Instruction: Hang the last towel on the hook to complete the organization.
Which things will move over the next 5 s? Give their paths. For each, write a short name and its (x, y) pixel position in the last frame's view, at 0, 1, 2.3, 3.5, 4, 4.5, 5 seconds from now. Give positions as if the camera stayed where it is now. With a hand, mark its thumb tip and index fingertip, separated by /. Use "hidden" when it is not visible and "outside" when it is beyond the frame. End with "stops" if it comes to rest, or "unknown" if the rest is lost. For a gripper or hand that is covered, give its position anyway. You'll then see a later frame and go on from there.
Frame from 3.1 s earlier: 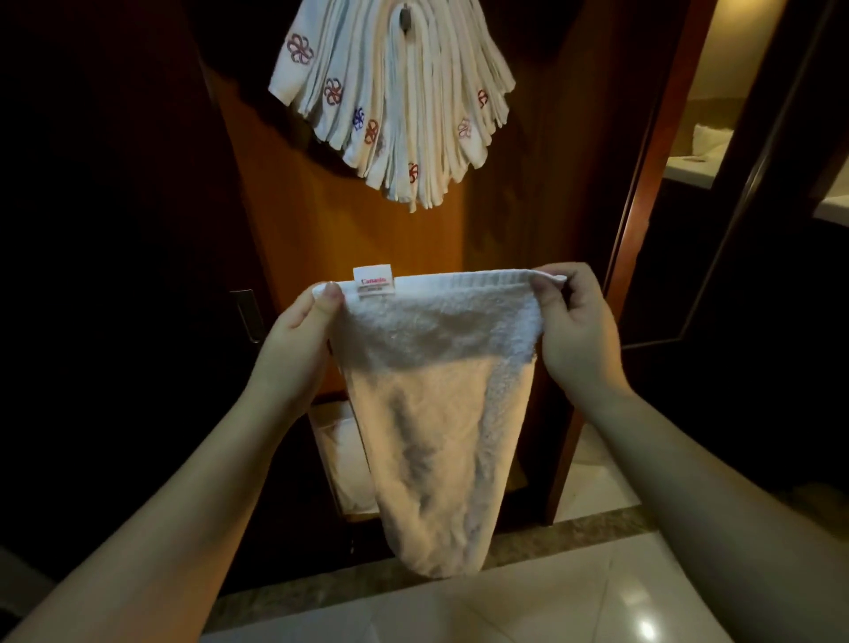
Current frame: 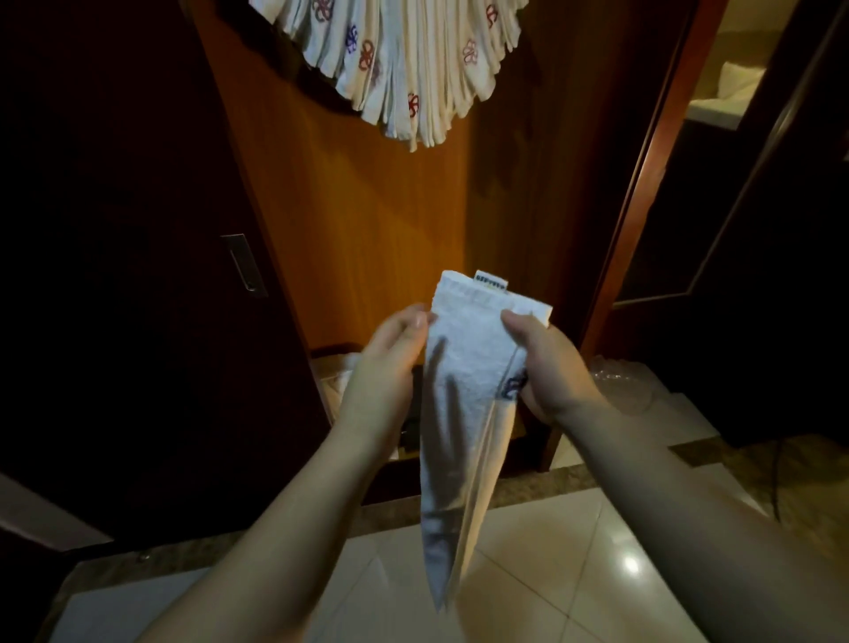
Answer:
white towel with purple flower: (467, 418) (448, 365) (474, 398) (501, 181) (423, 80) (305, 25) outside
left hand: (427, 307)/(443, 301) (447, 193)/(441, 201) (391, 186)/(378, 212) (449, 368)/(457, 355) (381, 179)/(436, 184) (263, 73)/(329, 120) outside
right hand: (497, 314)/(467, 321) (509, 320)/(479, 325) (495, 387)/(462, 377) (545, 55)/(495, 84) outside/(405, 87) outside outside

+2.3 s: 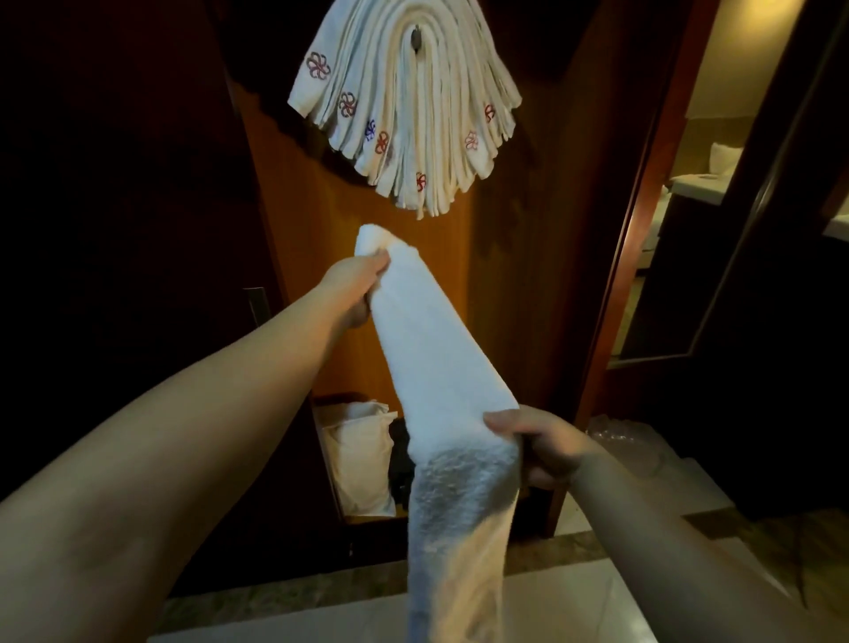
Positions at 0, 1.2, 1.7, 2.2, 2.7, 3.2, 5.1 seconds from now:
white towel with purple flower: (462, 444) (489, 252) (424, 173) (332, 130) (354, 58) outside outside
left hand: (395, 252)/(383, 272) (441, 415)/(450, 404) (384, 249)/(432, 254) (295, 168)/(346, 197) (289, 65)/(309, 69) outside (333, 98)/(329, 121)
right hand: (477, 432)/(450, 423) (522, 157)/(483, 175) (405, 109)/(409, 176) (331, 28)/(345, 101) (442, 6)/(446, 65) outside (477, 83)/(492, 98)

